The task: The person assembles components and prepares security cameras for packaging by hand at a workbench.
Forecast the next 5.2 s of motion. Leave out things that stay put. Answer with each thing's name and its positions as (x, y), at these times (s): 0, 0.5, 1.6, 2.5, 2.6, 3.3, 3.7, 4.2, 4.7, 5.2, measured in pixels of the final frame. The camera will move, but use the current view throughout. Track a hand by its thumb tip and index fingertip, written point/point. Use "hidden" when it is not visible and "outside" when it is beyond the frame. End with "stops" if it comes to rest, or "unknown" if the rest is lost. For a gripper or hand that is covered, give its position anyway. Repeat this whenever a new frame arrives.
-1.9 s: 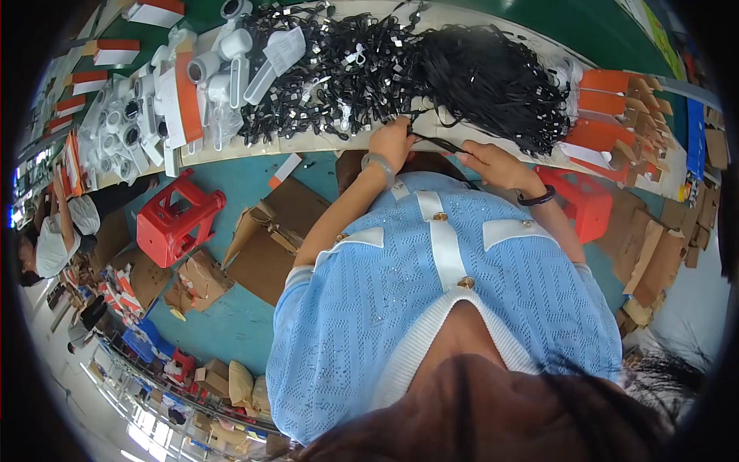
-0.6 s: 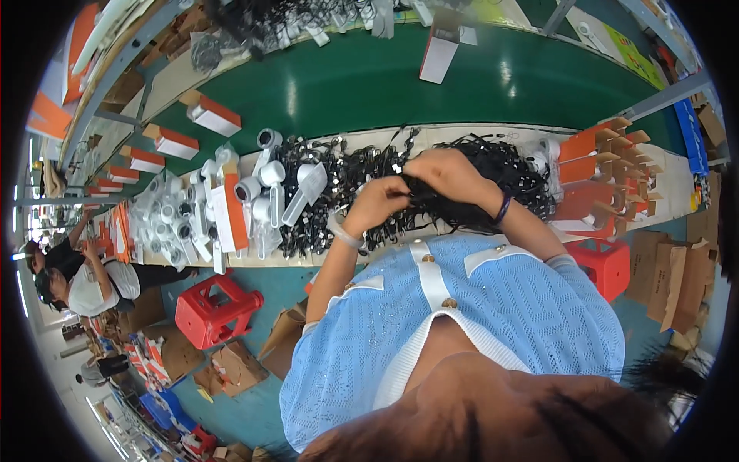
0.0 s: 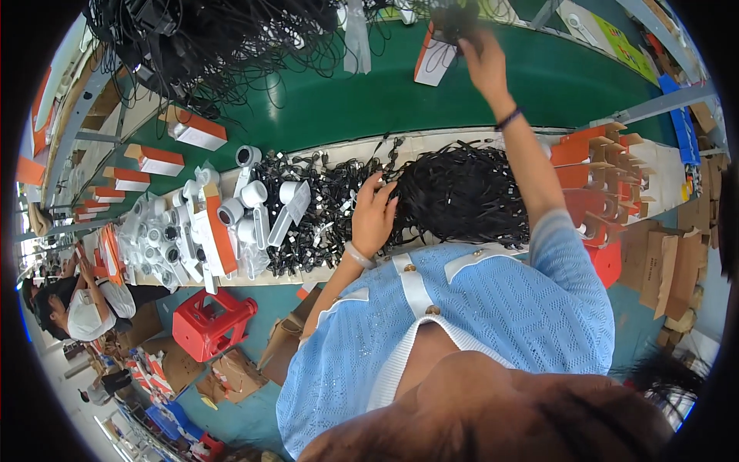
black lanyard bundle: hidden hidden (334, 163) (364, 238) (362, 237) (335, 248) (338, 232) (340, 185) hidden hidden
orange and white box: (435, 55) (440, 62) (504, 67) stops
orange and white box: hidden hidden hidden hidden hidden hidden (249, 149) (249, 149) (260, 112) (272, 121)
left hand: (394, 201)/(394, 184) (338, 238)/(340, 233) (277, 142)/(291, 139) (357, 237)/(353, 232) (347, 236)/(343, 230) (330, 257)/(324, 251) (331, 237)/(328, 232) (339, 200)/(334, 195) (328, 240)/(323, 229) (323, 236)/(319, 226)
right hand: (464, 40)/(466, 31) (447, 46)/(465, 50) (369, 207)/(357, 197) (364, 247)/(351, 221) (363, 254)/(355, 241) (347, 235)/(353, 235) (353, 240)/(357, 235) (342, 181)/(333, 182) (258, 66)/(257, 66) (284, 74)/(267, 66)

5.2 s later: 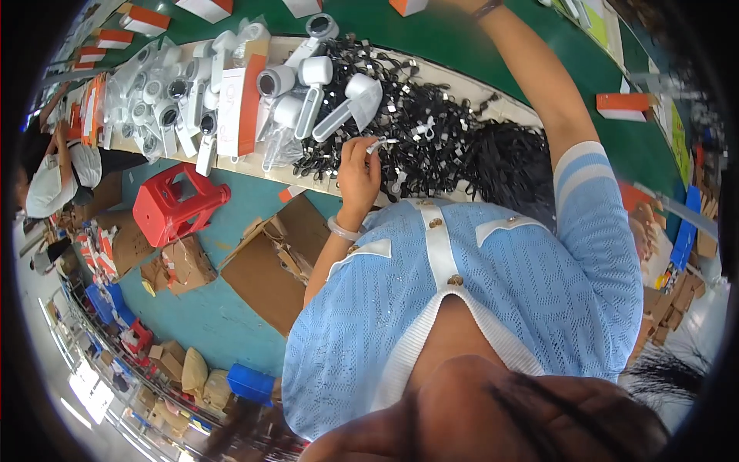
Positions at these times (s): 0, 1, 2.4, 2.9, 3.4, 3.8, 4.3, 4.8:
black lanyard bundle: hidden hidden (464, 210) (423, 214) (419, 202) (404, 193) (409, 181) (461, 194)
left hand: (375, 153)/(375, 141) (487, 149)/(487, 146) (463, 229)/(472, 213) (444, 214)/(439, 193) (430, 213)/(426, 211) (380, 190)/(386, 182) (406, 164)/(405, 159) (466, 193)/(467, 190)
right hand: outside (515, 202)/(516, 195) (476, 213)/(464, 197) (411, 235)/(409, 214) (418, 198)/(409, 184) (425, 208)/(430, 201) (419, 212)/(422, 204) (459, 212)/(462, 207)

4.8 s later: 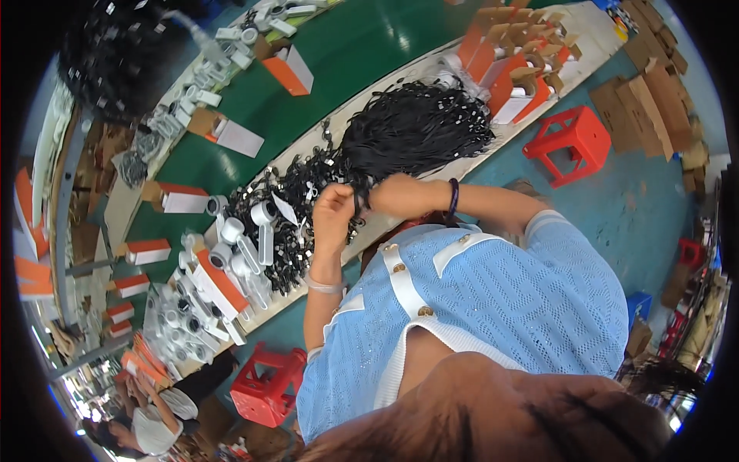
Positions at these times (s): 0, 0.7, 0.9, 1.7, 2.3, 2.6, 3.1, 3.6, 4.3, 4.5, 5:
black lanyard bundle: (359, 201) (481, 101) (519, 85) hidden hidden hidden hidden hidden hidden hidden hidden
black lanyard bundle: hidden hidden hidden hidden hidden hidden hidden (332, 140) (287, 152) (282, 155) (355, 222)
orange and white box: (516, 104) (516, 104) (514, 106) (425, 56) (378, 23) outside stops
left hand: (356, 198)/(352, 196) (413, 158)/(412, 142) (408, 171)/(412, 162) (330, 211)/(331, 203) (333, 198)/(331, 194) (362, 156)/(357, 146) (347, 135)/(346, 135) (306, 146)/(309, 145) (322, 140)/(315, 134) (297, 153)/(291, 152) (342, 229)/(337, 228)
right hand: (377, 211)/(378, 205) (482, 106)/(477, 95) (524, 98)/(525, 81) (442, 53)/(433, 33) (383, 16)/(376, 2) (409, 118)/(404, 108) (379, 137)/(367, 118) (354, 134)/(354, 128) (239, 170)/(211, 157) (273, 18)/outside (368, 215)/(377, 221)

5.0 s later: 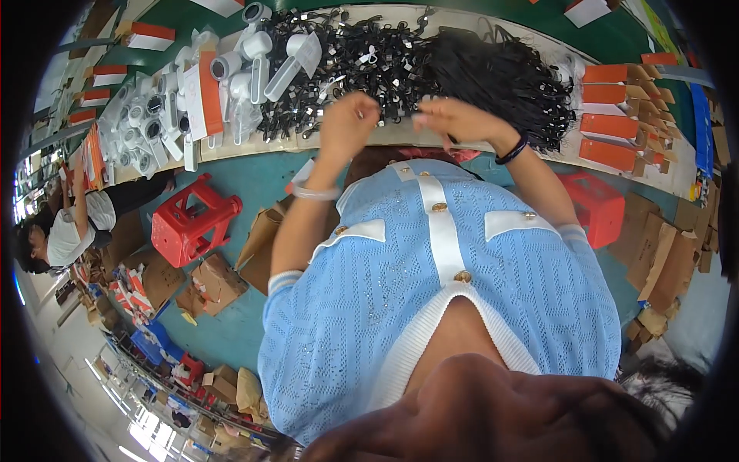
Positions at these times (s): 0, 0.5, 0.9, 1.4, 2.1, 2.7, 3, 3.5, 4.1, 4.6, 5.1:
black lanyard bundle: (396, 115) (378, 126) (365, 107) (392, 73) outside hidden hidden hidden hidden hidden hidden
black lanyard bundle: hidden hidden hidden hidden hidden hidden hidden (455, 6) (407, 82) (383, 131) (363, 103)
left hand: (377, 113)/(373, 109) (361, 127)/(354, 123) (353, 93)/(351, 98) (385, 67)/(390, 64) (432, 48)/(431, 28) (436, 39)/(431, 39) (435, 32)/(431, 34) (405, 9)/(400, 5) (382, 100)/(381, 95) (363, 127)/(355, 122) (347, 94)/(347, 88)
right hand: (417, 120)/(418, 131) (400, 133)/(411, 135) (391, 126)/(392, 124) (418, 92)/(419, 90) outside outside (515, 4)/outside (501, 21)/(490, 2) (434, 63)/(425, 38) (405, 144)/(413, 141) (384, 116)/(388, 116)

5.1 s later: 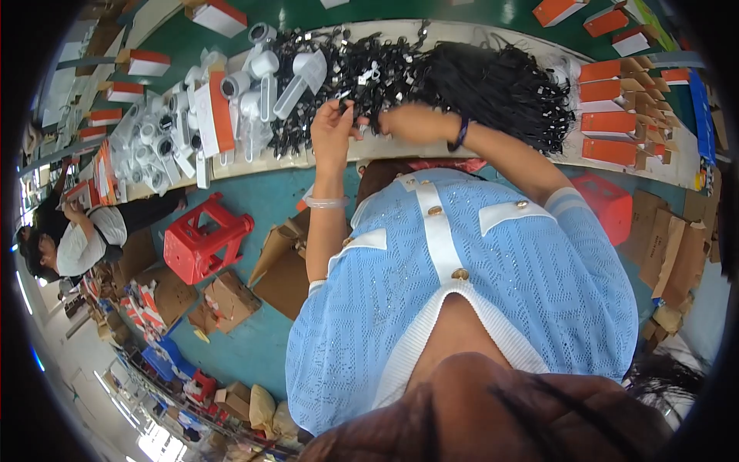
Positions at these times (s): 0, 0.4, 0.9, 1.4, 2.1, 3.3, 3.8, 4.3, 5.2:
black lanyard bundle: (367, 118) (399, 122) (435, 59) outside hidden hidden hidden hidden hidden
black lanyard bundle: hidden hidden hidden hidden hidden (481, 43) (465, 25) (472, 33) (435, 77)
orange and white box: (460, 2) (460, 2) (460, 2) outside outside hidden hidden hidden hidden
left hand: (351, 110)/(351, 104) (390, 127)/(394, 117) (428, 61)/(427, 52) (430, 66)/(430, 49) (349, 102)/(351, 90) (470, 39)/(464, 34) (435, 24)/(431, 17) outside (436, 105)/(434, 101)
right hand: (388, 130)/(392, 129) (410, 120)/(408, 124) (437, 65)/(425, 58) outside outside (482, 64)/(487, 32) (494, 33)/(491, 24) (523, 13)/outside (456, 21)/(457, 28)

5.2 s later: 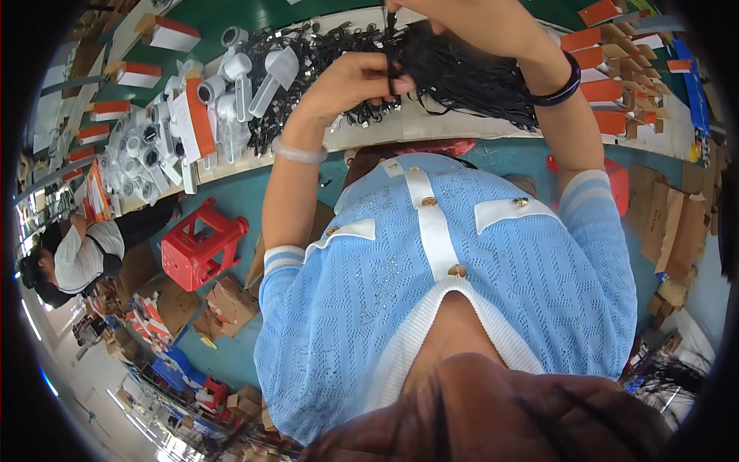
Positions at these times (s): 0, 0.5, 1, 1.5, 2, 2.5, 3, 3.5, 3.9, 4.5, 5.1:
black lanyard bundle: (391, 58) (357, 135) (344, 114) (367, 81) (428, 10) hidden hidden hidden hidden hidden hidden
black lanyard bundle: hidden hidden hidden hidden hidden hidden hidden hidden (347, 21) (355, 107) (358, 112)
left hand: (401, 87)/(399, 83) (340, 131)/(332, 123) (334, 106)/(331, 103) (368, 86)/(367, 80) (424, 36)/(425, 11) (347, 83)/(348, 72) (370, 88)/(367, 82) (400, 83)/(398, 83) (304, 30)/(306, 27) (343, 125)/(338, 120) (342, 128)/(344, 122)
right hand: outside/(402, 4) (379, 149)/(386, 143) (366, 123)/(368, 121) (395, 93)/(390, 87) (438, 5)/(430, 5) outside outside (453, 67)/(446, 46) (396, 38)/(388, 42) (373, 94)/(366, 79) (375, 104)/(379, 106)

